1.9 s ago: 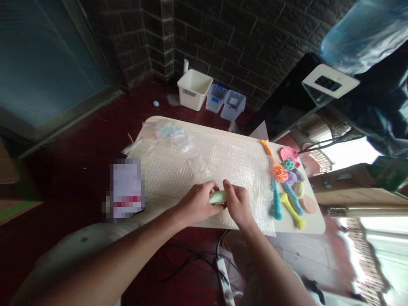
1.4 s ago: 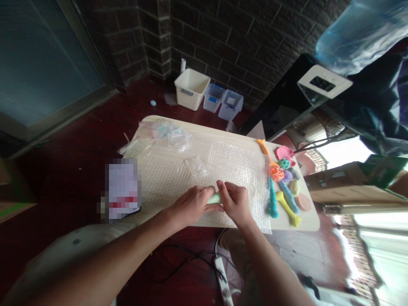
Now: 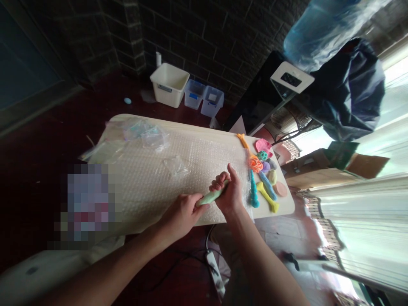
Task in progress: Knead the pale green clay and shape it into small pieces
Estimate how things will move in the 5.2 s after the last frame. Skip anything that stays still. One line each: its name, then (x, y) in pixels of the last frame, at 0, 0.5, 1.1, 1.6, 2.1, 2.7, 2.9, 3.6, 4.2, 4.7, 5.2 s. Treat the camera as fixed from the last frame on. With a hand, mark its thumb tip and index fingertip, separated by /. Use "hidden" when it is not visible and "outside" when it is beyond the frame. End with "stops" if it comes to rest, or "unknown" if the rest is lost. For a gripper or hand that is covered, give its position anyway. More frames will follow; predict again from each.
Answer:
pale green clay: (210, 197) (209, 200) (213, 194) (211, 197) (193, 192) (189, 185) (190, 186) (193, 187) (192, 185) (192, 203) (185, 189)
left hand: (208, 205)/(201, 212) (212, 207)/(206, 202) (215, 199)/(211, 202) (215, 200)/(212, 208) (191, 171)/(201, 181) (196, 196)/(197, 178) (202, 197)/(197, 179) (202, 199)/(202, 194) (187, 193)/(190, 192) (180, 201)/(189, 201) (194, 201)/(188, 203)
right hand: (230, 163)/(226, 183) (230, 164)/(231, 183) (230, 162)/(228, 181) (227, 163)/(229, 184) (198, 184)/(188, 175) (206, 179)/(200, 168) (198, 183)/(190, 178) (190, 190)/(189, 181) (193, 189)/(195, 182) (179, 218)/(181, 212) (192, 193)/(188, 190)

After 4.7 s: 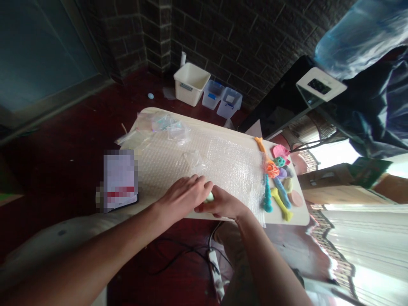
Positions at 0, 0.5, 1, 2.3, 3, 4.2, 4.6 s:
pale green clay: (209, 196) (204, 182) (219, 182) (218, 178) (212, 185) (213, 188) (210, 179)
left hand: (198, 192)/(206, 194) (212, 194)/(205, 196) (216, 187)/(218, 182) (228, 168)/(232, 153) (225, 176)/(221, 180) (225, 171)/(224, 176) (217, 159)/(210, 168)
right hand: (196, 208)/(198, 203) (208, 188)/(205, 184) (221, 180)/(217, 188) (219, 178)/(212, 187) (229, 180)/(224, 170) (222, 182)/(218, 174) (223, 184)/(218, 180)

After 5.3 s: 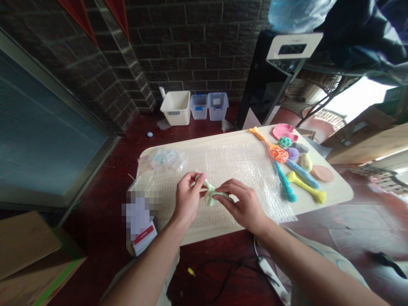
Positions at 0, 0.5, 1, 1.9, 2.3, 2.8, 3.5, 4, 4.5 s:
pale green clay: (210, 195) (221, 193) (224, 189) (229, 185) (216, 192) (218, 192) (215, 202) stops
left hand: (207, 174)/(203, 179) (213, 182)/(212, 176) (231, 201)/(223, 186) (225, 188)/(225, 187) (219, 181)/(217, 184) (220, 188)/(222, 184) (227, 194)/(223, 190) (230, 199)/(226, 190) (230, 198)/(228, 195)
right hand: (217, 196)/(214, 196) (230, 189)/(225, 186) (234, 187)/(228, 184) (230, 186)/(233, 180) (219, 198)/(216, 181) (225, 188)/(227, 183) (226, 198)/(224, 193) (228, 198)/(229, 195) (227, 203)/(229, 199)

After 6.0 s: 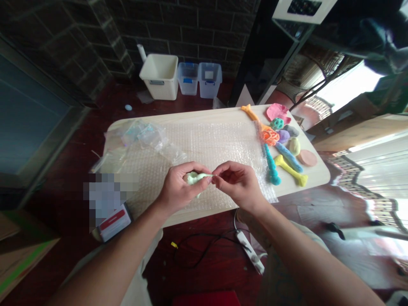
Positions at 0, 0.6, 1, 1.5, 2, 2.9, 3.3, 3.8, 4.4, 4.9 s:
left hand: (211, 178)/(210, 176) (210, 174)/(208, 175) (211, 175)/(209, 175) (211, 175)/(207, 172) (211, 177)/(208, 172) (209, 174)/(210, 171) (211, 175)/(208, 170) (215, 177)/(214, 178) (211, 175)/(212, 182) (209, 179)/(208, 186)
right hand: (210, 181)/(213, 178) (214, 173)/(210, 171) (212, 176)/(209, 172) (216, 170)/(213, 165) (212, 177)/(208, 174) (213, 174)/(210, 174) (213, 172)/(208, 171) (212, 178)/(207, 173) (211, 181)/(206, 178) (211, 186)/(211, 185)

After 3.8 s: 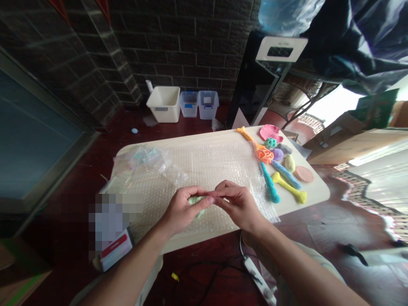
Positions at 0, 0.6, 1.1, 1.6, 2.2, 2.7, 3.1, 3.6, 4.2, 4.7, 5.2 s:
pale green clay: (197, 203) (196, 204) (194, 203) (196, 205) (191, 202) (185, 197) stops
left hand: (214, 198)/(214, 199) (210, 196)/(211, 202) (209, 200)/(208, 207) (203, 187)/(201, 199) (196, 183)/(199, 183) (176, 192)/(177, 184) (189, 218)/(193, 217) (199, 228)/(198, 219) (188, 214)/(190, 212) (196, 220)/(195, 209) (194, 216)/(197, 219)
right hand: (211, 199)/(206, 194) (210, 202)/(206, 200) (211, 207)/(211, 207) (217, 185)/(216, 202) (213, 192)/(208, 195) (213, 201)/(206, 197) (204, 220)/(199, 215) (196, 230)/(192, 231) (211, 207)/(208, 203) (218, 210)/(211, 206) (217, 214)/(208, 211)

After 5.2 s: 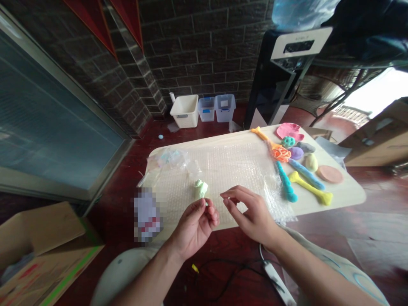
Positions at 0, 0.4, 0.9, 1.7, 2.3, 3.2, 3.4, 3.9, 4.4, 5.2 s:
pale green clay: (201, 190) (201, 190) (201, 190) (201, 190) (201, 190) (201, 190) (201, 190) (201, 190) (202, 192) (197, 199)
left hand: (207, 200)/(211, 205) (206, 198)/(209, 209) (216, 204)/(220, 213) (184, 185)/(197, 196) (168, 174)/(177, 179) (175, 175)/(181, 179) (176, 175)/(182, 179) (183, 180)/(186, 180) (199, 186)/(201, 180) (196, 181)/(199, 185)
right hand: (227, 201)/(220, 199) (229, 200)/(222, 199) (217, 216)/(211, 210) (237, 177)/(237, 196) (221, 181)/(222, 178) (220, 183)/(222, 183) (220, 182)/(222, 183) (216, 182)/(214, 185) (219, 185)/(211, 181) (216, 188)/(213, 184)

